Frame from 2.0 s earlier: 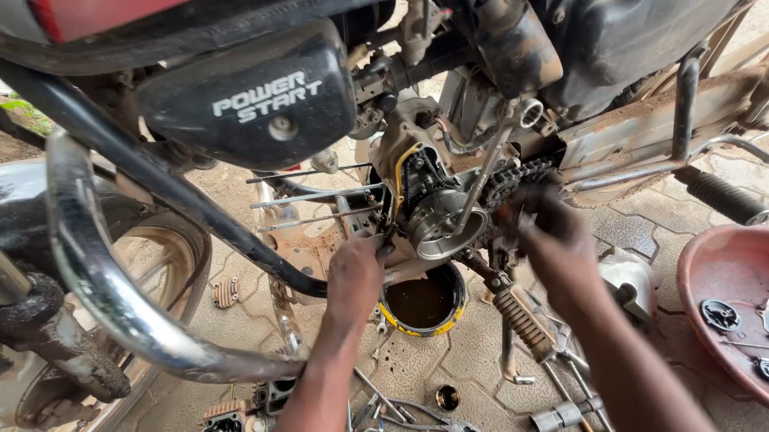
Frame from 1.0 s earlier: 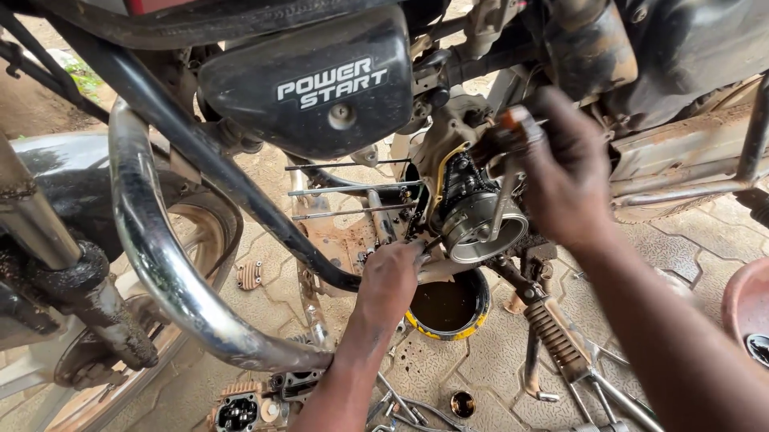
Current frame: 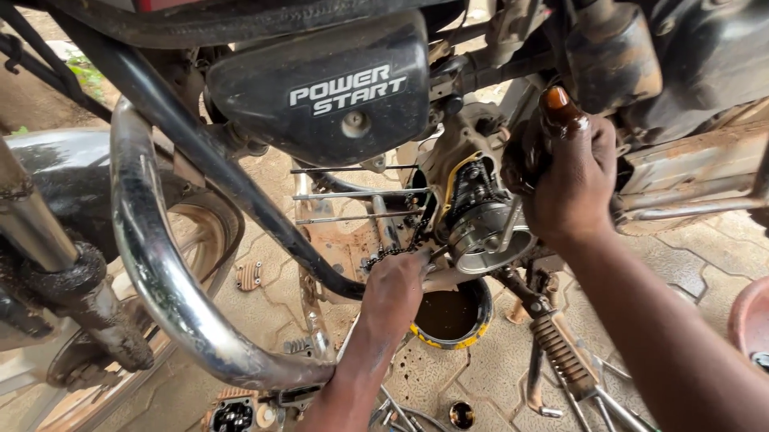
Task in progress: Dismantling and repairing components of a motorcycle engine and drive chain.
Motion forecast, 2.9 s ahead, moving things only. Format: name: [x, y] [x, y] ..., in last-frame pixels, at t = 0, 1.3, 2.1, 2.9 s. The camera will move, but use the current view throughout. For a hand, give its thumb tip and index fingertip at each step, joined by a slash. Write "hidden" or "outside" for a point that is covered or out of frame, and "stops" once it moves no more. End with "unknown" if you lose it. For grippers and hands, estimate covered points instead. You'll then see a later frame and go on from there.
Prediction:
long metal ring spanner: [524, 192] [605, 209] stops
left hand: [422, 265]/[426, 256] [416, 268]/[423, 255] [415, 267]/[422, 259] [441, 268]/[429, 252]
right hand: [574, 107]/[556, 117] [742, 160]/[687, 191] [745, 163]/[700, 169] [709, 156]/[671, 187]

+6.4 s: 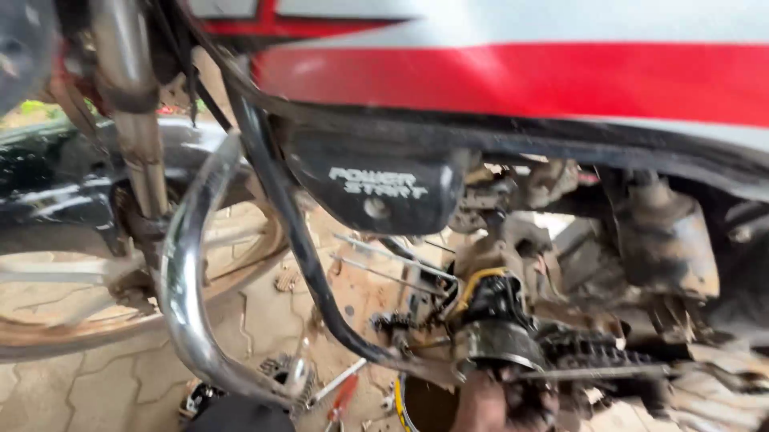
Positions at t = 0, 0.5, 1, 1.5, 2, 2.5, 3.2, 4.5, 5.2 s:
long metal ring spanner: hidden hidden [610, 348] [526, 357] [413, 352] [361, 348] [593, 420] [597, 429] [568, 407]
round metal flywheel rotor: [497, 348] [502, 346] [499, 355] [468, 385] [478, 369] [468, 364] [485, 359] [478, 362] [491, 358]
left hand: [504, 361]/[504, 376] [492, 356]/[501, 361] [505, 408]/[495, 379] [418, 355]/[419, 354] [399, 365]/[409, 359] [372, 343]/[380, 352] [376, 368]/[394, 334] [388, 365]/[395, 330] [392, 364]/[399, 333]

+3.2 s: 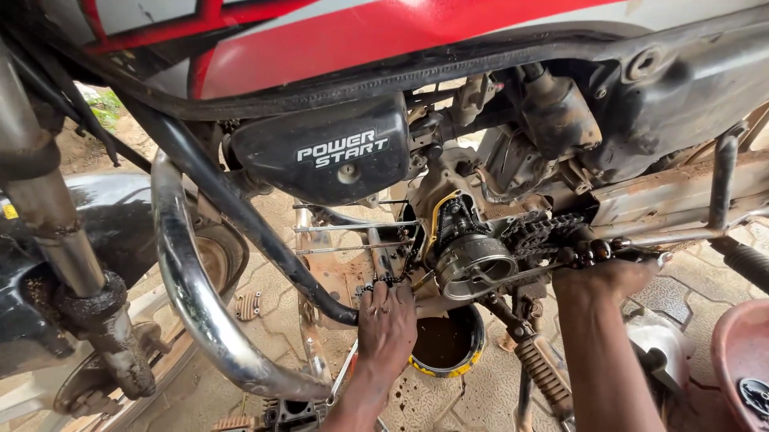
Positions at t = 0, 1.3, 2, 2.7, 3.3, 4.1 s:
long metal ring spanner: [565, 264] [571, 263] [542, 274] [424, 290] [566, 271] [432, 296]
left hand: [399, 317]/[401, 283] [407, 311]/[399, 281] [409, 309]/[404, 282] [415, 318]/[406, 306] [426, 313]/[405, 299] [414, 319]/[409, 307]
right hand: [663, 267]/[609, 236] [673, 247]/[626, 233] [604, 276]/[578, 257] [393, 309]/[405, 294] [595, 266]/[576, 252] [419, 306]/[424, 299]

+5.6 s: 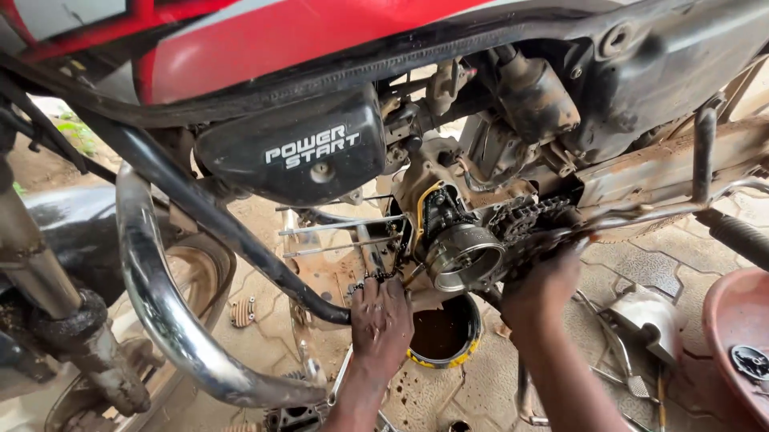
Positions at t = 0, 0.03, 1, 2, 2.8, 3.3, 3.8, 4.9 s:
long metal ring spanner: [559, 240] [558, 249] [403, 281] [553, 238] [539, 241] [525, 271] [529, 244] [528, 251]
left hand: [402, 309]/[396, 280] [399, 314]/[397, 282] [397, 299]/[389, 293] [433, 363]/[424, 367] [385, 287]/[398, 291] [398, 289]/[400, 303] [398, 282]/[407, 269] [391, 288]/[402, 276]
right hand: [556, 232]/[537, 238] [565, 226]/[545, 231] [387, 285]/[392, 283] [575, 212]/[554, 220] [566, 215]/[550, 227] [546, 243]/[524, 226] [568, 204]/[555, 218] [570, 237]/[549, 240]

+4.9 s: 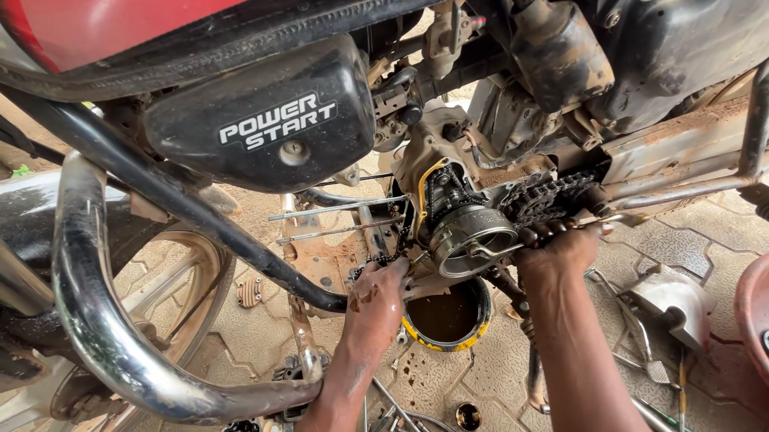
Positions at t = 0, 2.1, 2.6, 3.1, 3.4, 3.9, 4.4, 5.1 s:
long metal ring spanner: [547, 238] [405, 299] [577, 242] [550, 263] [559, 252] [463, 257] [601, 232] [570, 246]
left hand: [393, 281]/[405, 267] [387, 281]/[403, 292] [404, 289]/[405, 307] [401, 273]/[412, 297] [403, 281]/[412, 291] [421, 297]/[411, 288] [409, 284]/[397, 312] [407, 283]/[404, 292]
right hand: [596, 222]/[572, 226] [385, 302]/[378, 295] [627, 209]/[596, 205] [610, 258]/[585, 240] [610, 248]/[579, 227] [427, 267]/[425, 255] [608, 206]/[588, 206] [618, 243]/[596, 223]

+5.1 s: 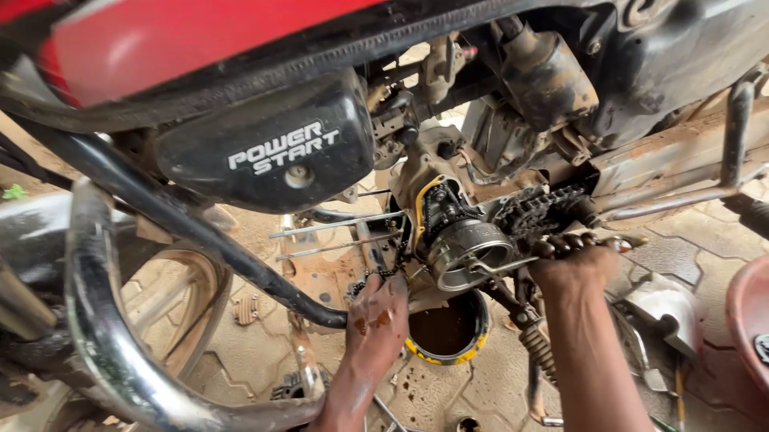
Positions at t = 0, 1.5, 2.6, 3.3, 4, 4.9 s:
long metal ring spanner: [555, 253] [571, 257] [554, 254] [488, 260] [556, 245] [539, 258]
left hand: [401, 292]/[398, 301] [399, 285]/[400, 303] [402, 286]/[400, 296] [410, 298]/[414, 297] [397, 283]/[396, 275] [396, 277]/[391, 279]
right hand: [600, 250]/[579, 231] [633, 234]/[601, 226] [595, 232]/[581, 213] [403, 273]/[404, 272] [615, 220]/[585, 215] [595, 248]/[569, 233]

